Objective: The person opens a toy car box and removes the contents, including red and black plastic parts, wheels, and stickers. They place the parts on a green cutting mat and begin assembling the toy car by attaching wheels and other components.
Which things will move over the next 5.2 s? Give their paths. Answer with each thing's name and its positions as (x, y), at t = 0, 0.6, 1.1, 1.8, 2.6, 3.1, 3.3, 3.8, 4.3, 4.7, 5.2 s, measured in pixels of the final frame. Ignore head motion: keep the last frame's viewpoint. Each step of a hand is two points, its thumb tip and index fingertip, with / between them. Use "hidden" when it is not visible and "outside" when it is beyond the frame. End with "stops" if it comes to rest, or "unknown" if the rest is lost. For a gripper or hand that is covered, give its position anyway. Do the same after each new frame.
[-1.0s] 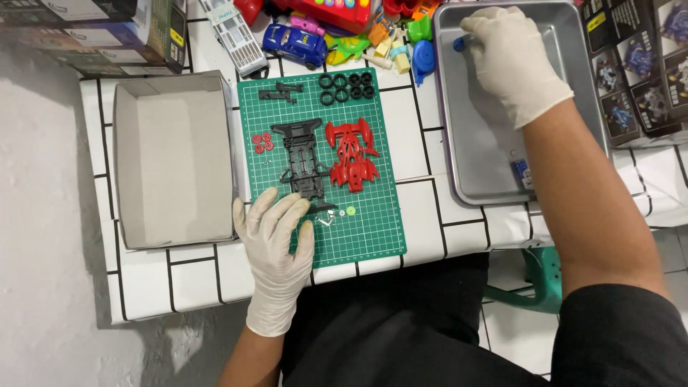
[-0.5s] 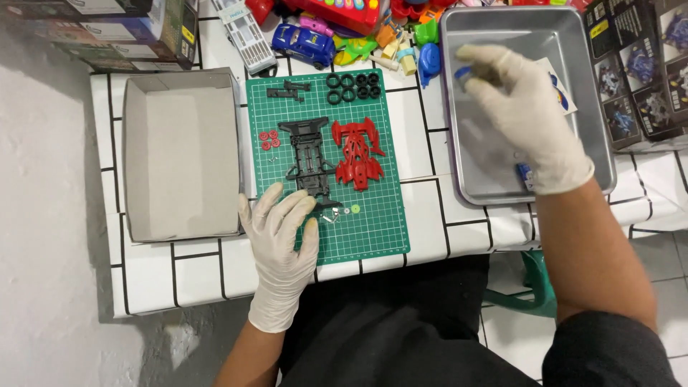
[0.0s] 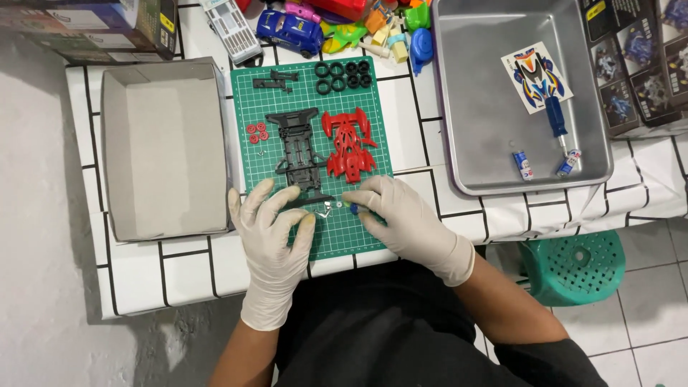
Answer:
small blue plastic part: (355, 209) (354, 208) (371, 196) (342, 195) (337, 202) (341, 205) (343, 201) hidden hidden hidden hidden
left hand: (314, 210)/(307, 215) (294, 226)/(292, 212) (295, 223)/(295, 214) (321, 199)/(317, 182) (328, 200)/(323, 183) (347, 206)/(337, 187) stops
right hand: (361, 213)/(345, 196) (363, 219)/(349, 198) (374, 207)/(365, 181) (340, 203)/(339, 185) (339, 207)/(335, 193) (342, 211)/(337, 195) (354, 202)/(351, 181) (343, 199)/(353, 216) (346, 202)/(358, 220) stops

